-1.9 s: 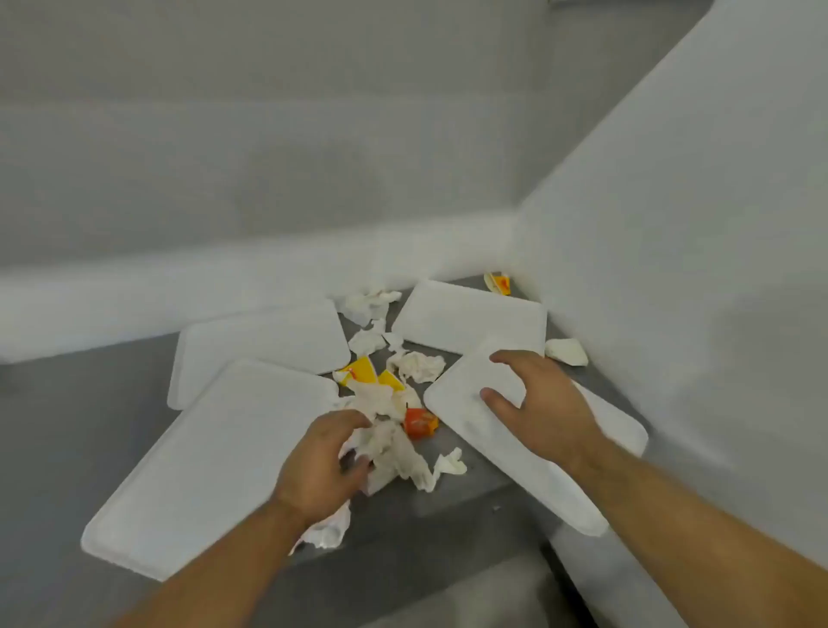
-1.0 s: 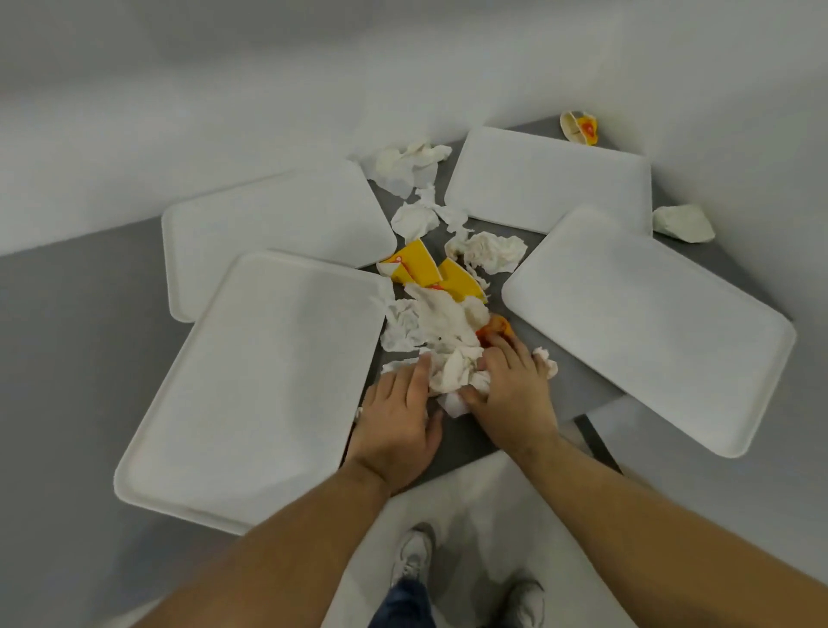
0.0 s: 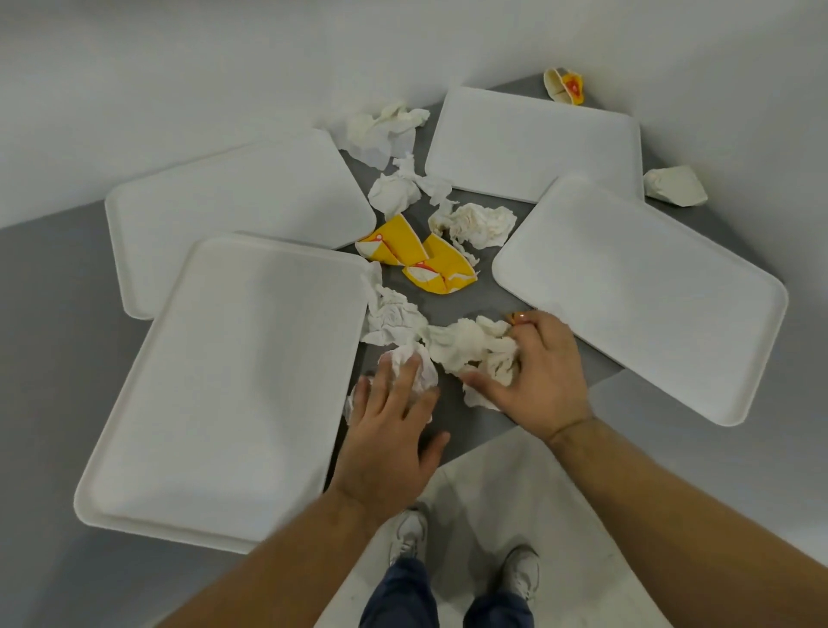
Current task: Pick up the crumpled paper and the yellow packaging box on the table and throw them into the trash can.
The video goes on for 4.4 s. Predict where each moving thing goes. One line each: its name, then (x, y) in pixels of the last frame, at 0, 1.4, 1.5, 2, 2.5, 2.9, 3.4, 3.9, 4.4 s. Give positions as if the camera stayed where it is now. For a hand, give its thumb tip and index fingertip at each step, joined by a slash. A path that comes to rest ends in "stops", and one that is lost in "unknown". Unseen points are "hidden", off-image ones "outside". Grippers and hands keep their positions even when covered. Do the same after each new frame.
crumpled white paper: (404, 369) (768, 397) outside (658, 506) (638, 500) (638, 500) (638, 500) hidden hidden
crumpled paper bunch with orange wrapper: (479, 350) outside outside (721, 571) (670, 540) (670, 540) (670, 540) hidden hidden
small crumpled white paper: (392, 317) (392, 317) (392, 317) (392, 317) (392, 317) (392, 317) (392, 317) (413, 331) (404, 330)
left hand: (444, 428)/(437, 388) outside outside (714, 530)/(685, 512) (674, 509)/(660, 505) (747, 497)/(750, 508) (773, 380)/(782, 389) (422, 357)/(423, 303) (404, 337)/(411, 332)
right hand: (467, 370)/(508, 337) outside outside (730, 588)/(732, 571) (706, 538)/(697, 536) (804, 513)/(791, 508) outside (552, 275)/(551, 279) (447, 279)/(462, 199)

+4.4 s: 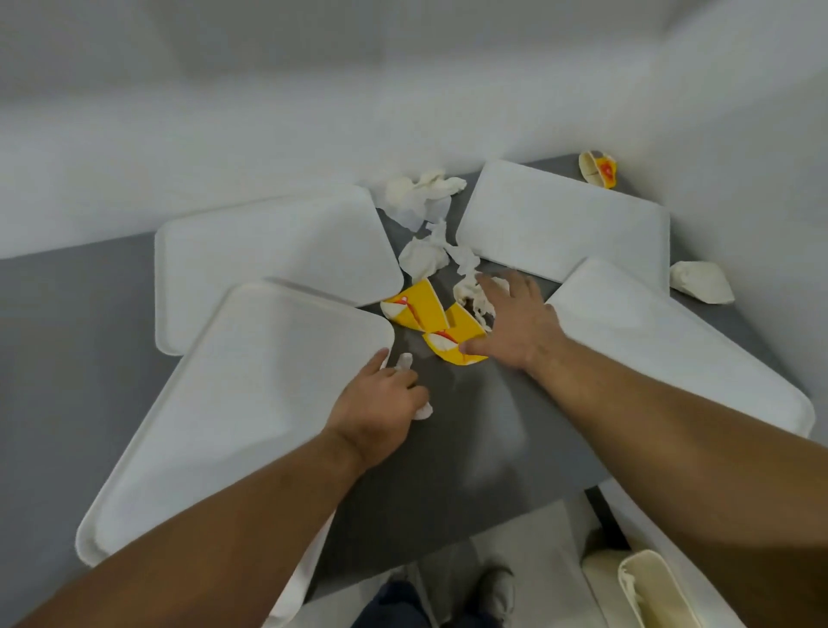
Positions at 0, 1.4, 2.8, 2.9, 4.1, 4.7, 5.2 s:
small crumpled white paper: (413, 388) hidden (722, 623) (706, 621) outside hidden hidden
yellow packaging with crumpled paper: (459, 337) (663, 342) outside outside outside stops
flattened yellow paper packaging: (415, 307) (415, 307) (415, 307) (415, 307) (415, 307) (438, 339) (450, 340)
left hand: (411, 401)/(420, 395) (452, 345)/(456, 342) (718, 614)/(707, 609) (711, 616)/(700, 611) outside (438, 388)/(457, 323) (440, 354)/(461, 314)
right hand: (460, 349)/(483, 273) (653, 340)/(658, 328) outside outside outside (576, 348)/(572, 354) (455, 264)/(456, 242)

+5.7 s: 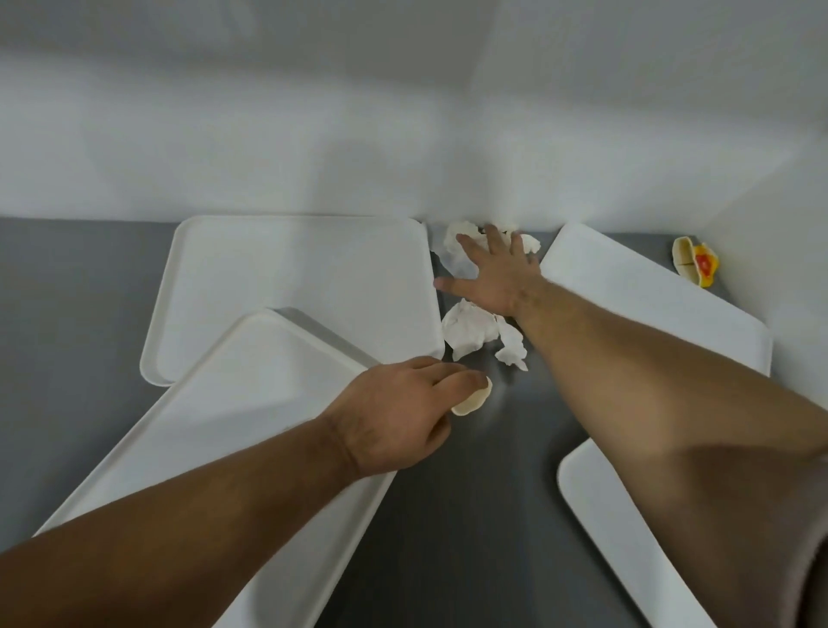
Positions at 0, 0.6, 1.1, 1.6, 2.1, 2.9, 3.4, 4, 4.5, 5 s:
flattened yellow paper packaging: (471, 396) (441, 380) (454, 364) (473, 369) (575, 411) outside outside outside outside hidden
bunch of crumpled white tissues: (479, 285) (475, 263) (514, 284) (507, 322) (607, 324) outside outside outside stops
left hand: (450, 417)/(477, 373) (429, 417)/(446, 368) (442, 401)/(455, 354) (452, 405)/(467, 360) (532, 425)/(552, 384) outside outside outside outside outside
right hand: (434, 281)/(460, 236) (461, 294)/(465, 283) (504, 225)/(519, 258) (491, 289)/(510, 280) (645, 252)/(638, 286) outside outside outside outside outside

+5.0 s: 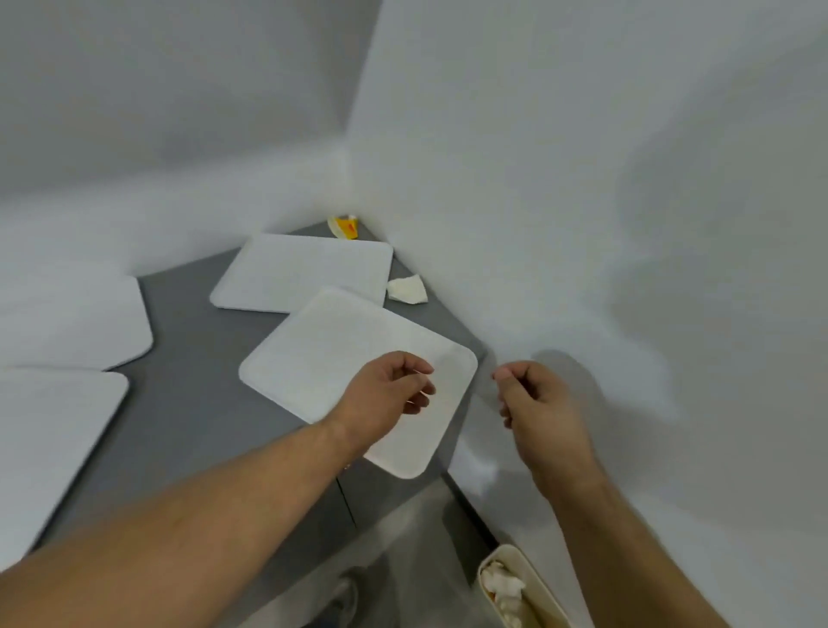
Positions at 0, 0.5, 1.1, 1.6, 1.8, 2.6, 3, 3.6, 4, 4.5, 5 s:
crushed white paper cup: (408, 290) (408, 290) (404, 287) (394, 273) (377, 280) (418, 288) (505, 368) outside outside outside outside
crushed yellow paper cup: (344, 227) (344, 227) (344, 227) (344, 227) (345, 217) (364, 224) (444, 323) (537, 547) (508, 583) (517, 601) (517, 601)
left hand: (419, 381)/(429, 378) (323, 296)/(326, 292) (317, 271)/(322, 264) (342, 236)/(349, 230) (356, 231)/(360, 218) (358, 214)/(362, 213) (431, 294)/(432, 289) (558, 530)/(558, 531) (523, 569)/(520, 568) (533, 588)/(529, 577) (538, 520)/(540, 529)
right hand: (502, 370)/(493, 379) (386, 302)/(383, 276) (390, 295)/(386, 279) (387, 263)/(384, 252) (374, 267)/(367, 253) (404, 272)/(405, 261) (494, 361)/(489, 328) outside outside outside (583, 557)/(580, 547)

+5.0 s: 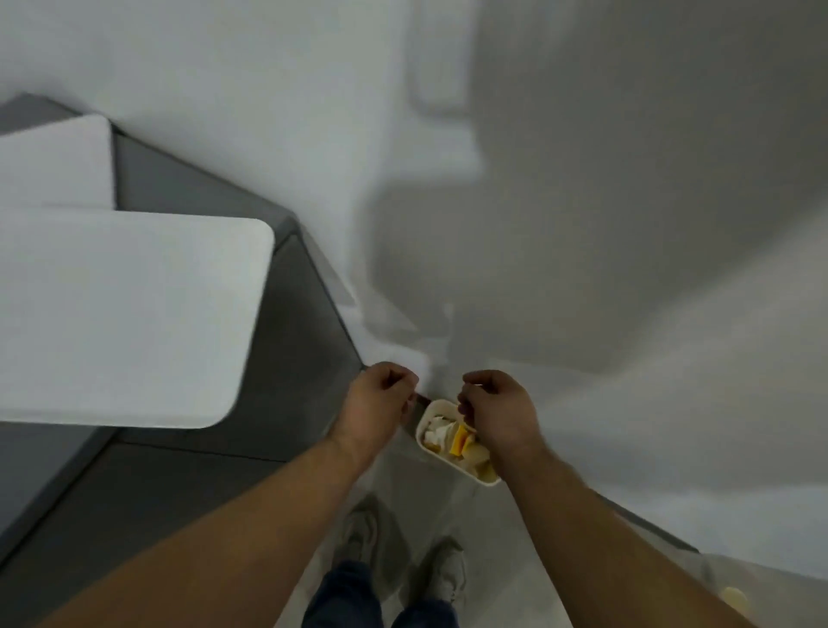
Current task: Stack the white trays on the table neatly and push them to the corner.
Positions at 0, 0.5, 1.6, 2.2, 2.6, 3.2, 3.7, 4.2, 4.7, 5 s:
left hand: (409, 381)/(414, 388) (1, 458)/(18, 457) outside outside outside outside outside outside outside outside
right hand: (469, 392)/(463, 384) (127, 318)/(114, 309) outside outside outside outside outside outside outside outside

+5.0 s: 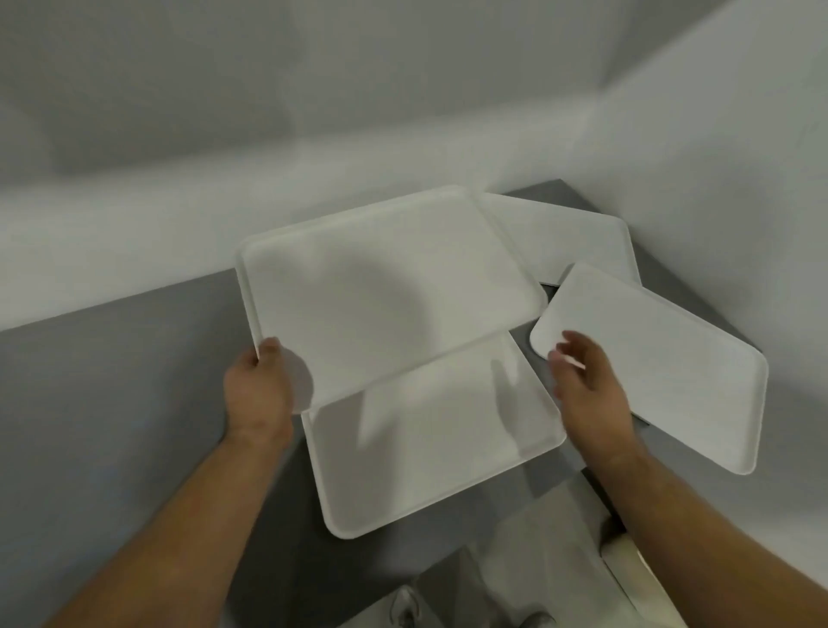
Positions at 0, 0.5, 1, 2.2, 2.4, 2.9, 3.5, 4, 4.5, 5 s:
white tray: (388, 293) (430, 391) (427, 412) (404, 384) (404, 384) (404, 384) (404, 384) (404, 384) hidden hidden
white tray: (653, 363) (653, 363) (653, 363) (653, 363) (653, 363) (631, 347) (597, 302) (456, 348) (442, 381) (435, 385)
left hand: (267, 339)/(281, 343) (311, 425)/(314, 426) (319, 455)/(311, 452) (483, 392)/(476, 371) (525, 378)/(519, 357) (568, 355)/(559, 338) (490, 295)/(509, 295) (359, 351)/(373, 338) (334, 390)/(330, 405) (335, 395)/(333, 401)
right hand: (553, 354)/(560, 337) (568, 421)/(548, 399) (569, 427)/(551, 403) (673, 406)/(676, 395) (735, 405)/(745, 395) (735, 395)/(723, 410) (720, 340)/(694, 360) (567, 310)/(565, 323) (543, 336)/(538, 341) (537, 341)/(530, 342)

